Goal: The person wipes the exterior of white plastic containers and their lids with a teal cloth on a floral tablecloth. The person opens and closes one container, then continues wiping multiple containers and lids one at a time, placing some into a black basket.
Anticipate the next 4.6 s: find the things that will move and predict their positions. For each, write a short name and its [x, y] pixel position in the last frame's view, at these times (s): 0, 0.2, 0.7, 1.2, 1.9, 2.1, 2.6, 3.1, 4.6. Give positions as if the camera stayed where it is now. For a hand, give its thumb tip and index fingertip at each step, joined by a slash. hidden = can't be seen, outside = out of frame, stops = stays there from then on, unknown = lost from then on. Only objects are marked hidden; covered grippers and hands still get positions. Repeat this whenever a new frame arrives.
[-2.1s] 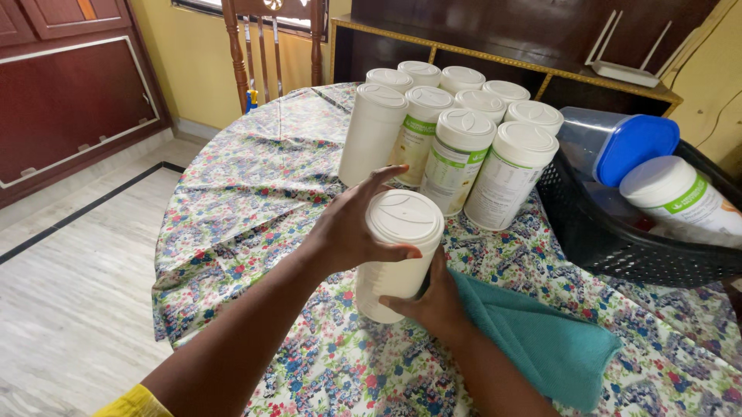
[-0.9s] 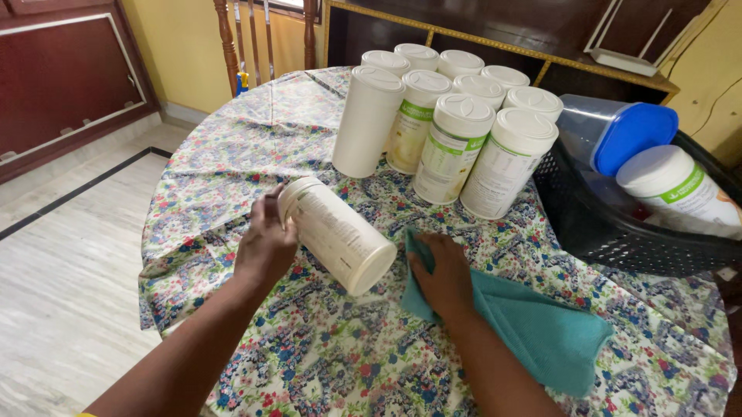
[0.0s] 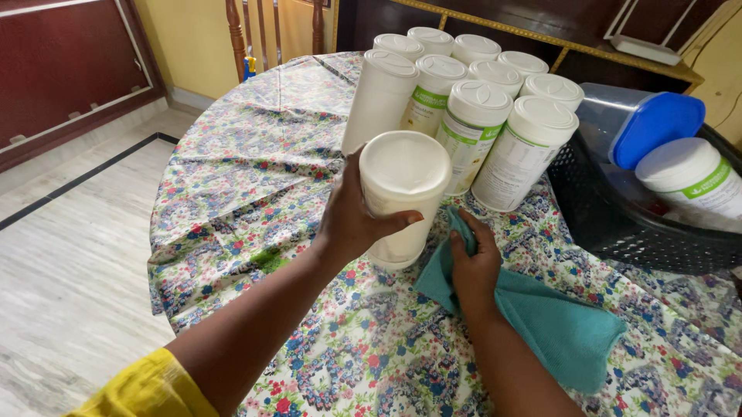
white plastic container with faded label: [402, 199] [405, 211] [401, 202] [397, 199] [381, 209] [385, 197] [395, 198] [381, 190] [391, 205]
teal cloth: [533, 322] [528, 314] [504, 308] [468, 242] [384, 250] [386, 258] [382, 276] [371, 259] [389, 252]
left hand: [420, 219]/[375, 143] [422, 228]/[380, 159] [410, 234]/[369, 172] [402, 236]/[369, 172] [400, 234]/[370, 173] [399, 233]/[371, 172] [400, 232]/[371, 171] [396, 226]/[370, 171] [397, 234]/[371, 173]
right hand: [454, 234]/[461, 210] [452, 234]/[459, 210] [444, 232]/[451, 212] [480, 182]/[486, 168] [370, 156]/[368, 144] [396, 146]/[398, 136] [419, 185]/[413, 173] [385, 140]/[384, 133] [390, 174]/[372, 161]

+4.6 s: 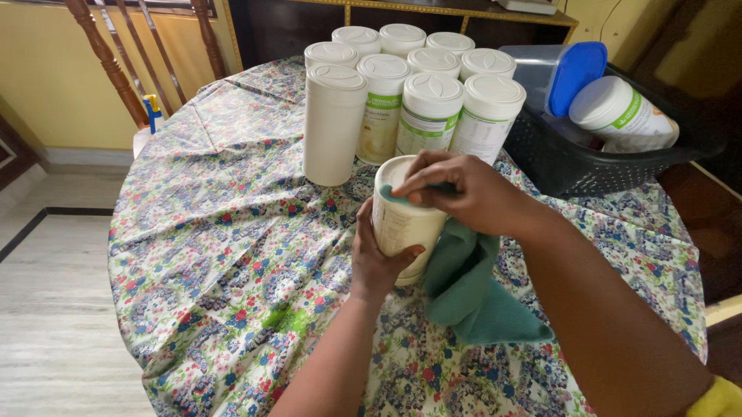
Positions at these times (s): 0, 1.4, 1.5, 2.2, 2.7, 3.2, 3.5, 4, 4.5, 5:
white plastic container with faded label: [407, 224] [408, 217] [405, 219] [412, 217] [399, 218] [412, 218] [408, 220] [409, 214] [412, 218] [391, 208]
teal cloth: [470, 284] [450, 292] [452, 295] [477, 301] [470, 303] [473, 312] [493, 334] [497, 322] [578, 368] [590, 371]
left hand: [424, 249]/[374, 198] [425, 247]/[374, 197] [425, 247]/[372, 197] [424, 247]/[374, 197] [421, 244]/[373, 196] [425, 247]/[377, 197] [426, 247]/[375, 196] [422, 248]/[375, 198] [427, 246]/[379, 200] [382, 208]/[357, 194]
right hand: [416, 201]/[395, 195] [444, 199]/[425, 183] [429, 208]/[407, 194] [447, 176]/[431, 164] [399, 187]/[388, 177] [445, 171]/[440, 164] [423, 201]/[414, 191] [435, 160]/[432, 155] [481, 227]/[481, 220] [485, 268]/[485, 246]

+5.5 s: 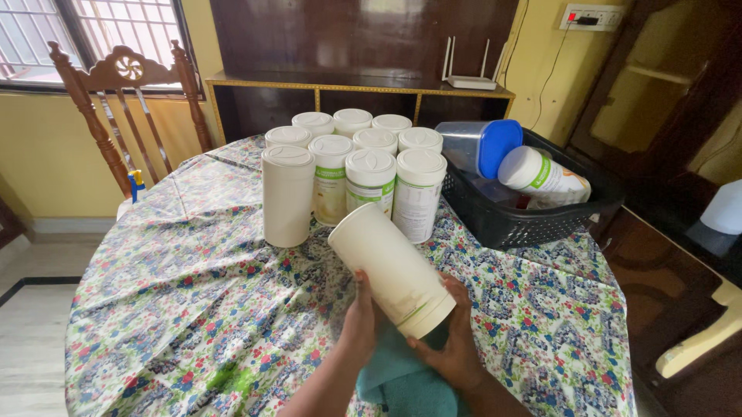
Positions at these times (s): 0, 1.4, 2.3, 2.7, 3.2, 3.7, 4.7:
white plastic container with faded label: [392, 271] [507, 166] [513, 177] stops
teal cloth: [400, 376] [400, 376] [413, 378] [409, 377] [467, 327] [495, 320] [495, 320]
plain white plastic container: [288, 197] [288, 197] [288, 197] [288, 197] [296, 190] [307, 203] [326, 315]
round white plastic lid: [288, 156] [288, 156] [288, 156] [288, 156] [295, 151] [320, 176] [383, 312]
left hand: [358, 275]/[382, 270] [397, 307]/[398, 293] [393, 315]/[393, 301] [338, 285]/[317, 276] [307, 204]/[255, 190] [334, 218]/[280, 180] [354, 349]/[365, 298]
right hand: [407, 338]/[451, 278] [509, 186]/[559, 148] [396, 287]/[391, 284] [380, 337]/[372, 318] [458, 285]/[448, 284] [403, 293]/[399, 272] [410, 311]/[392, 278]

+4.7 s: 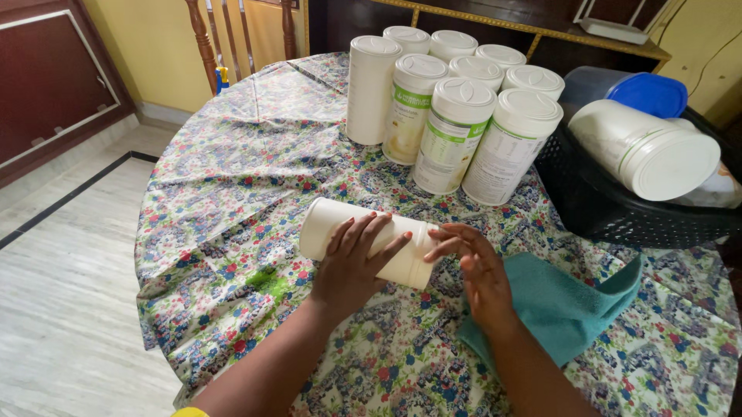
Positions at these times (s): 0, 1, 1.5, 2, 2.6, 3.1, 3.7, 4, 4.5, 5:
teal cloth: [556, 310] [556, 310] [556, 310] [556, 310] [556, 310] [556, 310] [556, 310] [523, 312] [488, 276] [494, 273]
plain white plastic container: [365, 241] [365, 241] [366, 242] [272, 169] [242, 156] [234, 151] stops
round white plastic lid: [427, 256] [427, 256] [436, 257] [445, 243] [438, 246] [444, 234] [401, 212] [393, 207] [398, 212] [401, 217]
left hand: [385, 284]/[411, 235] [385, 283]/[409, 233] [384, 281]/[406, 234] [305, 179]/[227, 151] [271, 165]/[195, 137] [420, 217]/[424, 191] [373, 184]/[407, 180] [362, 180]/[397, 175] [368, 185]/[404, 180] [377, 188]/[412, 187]
right hand: [458, 261]/[447, 221] [470, 241]/[465, 210] [423, 272]/[442, 219] [442, 251]/[464, 207] [428, 257]/[451, 209] [417, 262]/[466, 204] [445, 232]/[454, 208] [606, 244]/[645, 243] [458, 209]/[462, 187] [406, 221]/[404, 205]

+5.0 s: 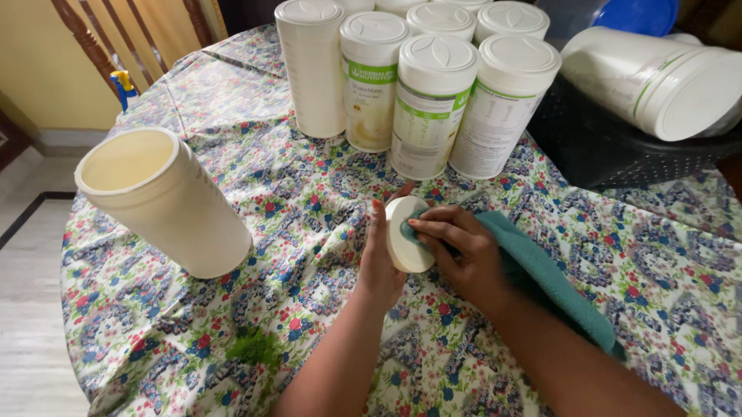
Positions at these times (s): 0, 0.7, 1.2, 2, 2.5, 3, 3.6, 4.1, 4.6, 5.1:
round white plastic lid: [409, 234] [420, 249] [420, 249] [405, 235] [410, 237] [375, 227] [416, 244] [399, 235] [404, 237] [406, 238]
left hand: [371, 205]/[409, 187] [394, 212]/[429, 202] [401, 216]/[432, 200] [375, 210]/[402, 188] [378, 212]/[406, 190] [335, 209]/[366, 187] [386, 212]/[423, 200] [361, 207]/[400, 194] [374, 211]/[407, 197] [377, 211]/[409, 196]
right hand: [420, 240]/[413, 222] [425, 234]/[426, 223] [436, 223]/[437, 213] [429, 227]/[434, 213] [437, 223]/[435, 212] [409, 264]/[409, 252] [420, 238]/[420, 227] [408, 253]/[404, 241] [410, 247]/[406, 234] [414, 236]/[412, 226]

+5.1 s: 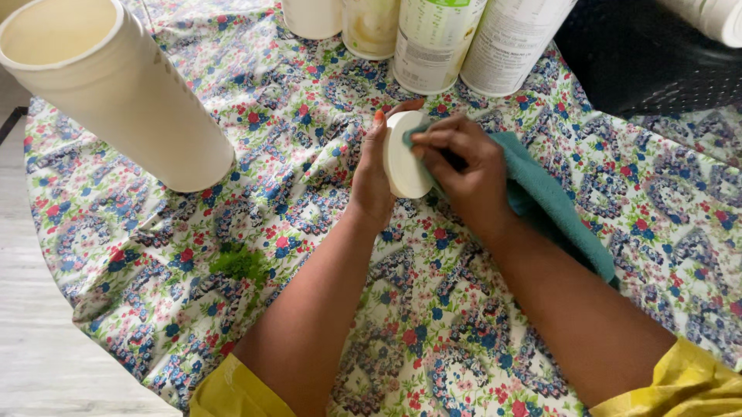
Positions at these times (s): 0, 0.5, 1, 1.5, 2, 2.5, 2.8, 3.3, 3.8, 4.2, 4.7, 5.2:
round white plastic lid: [408, 154] [415, 158] [417, 162] [410, 154] [406, 153] [412, 156] [410, 153] [389, 143] [390, 143] [400, 147] [396, 147] [418, 159]
left hand: [377, 119]/[415, 105] [388, 121]/[425, 112] [395, 124]/[431, 115] [377, 118]/[417, 104] [371, 119]/[409, 104] [386, 120]/[423, 107] [379, 120]/[415, 103] [344, 114]/[386, 91] [346, 111]/[388, 90] [363, 114]/[403, 96] [361, 118]/[398, 98] [397, 128]/[431, 105]
right hand: [417, 150]/[416, 138] [431, 138]/[431, 125] [437, 141]/[436, 126] [438, 140]/[436, 127] [427, 147]/[423, 136] [432, 150]/[423, 137] [432, 141]/[429, 126] [408, 176]/[398, 163] [433, 154]/[422, 142] [416, 173]/[401, 163] [417, 172]/[414, 159] [438, 144]/[437, 136]

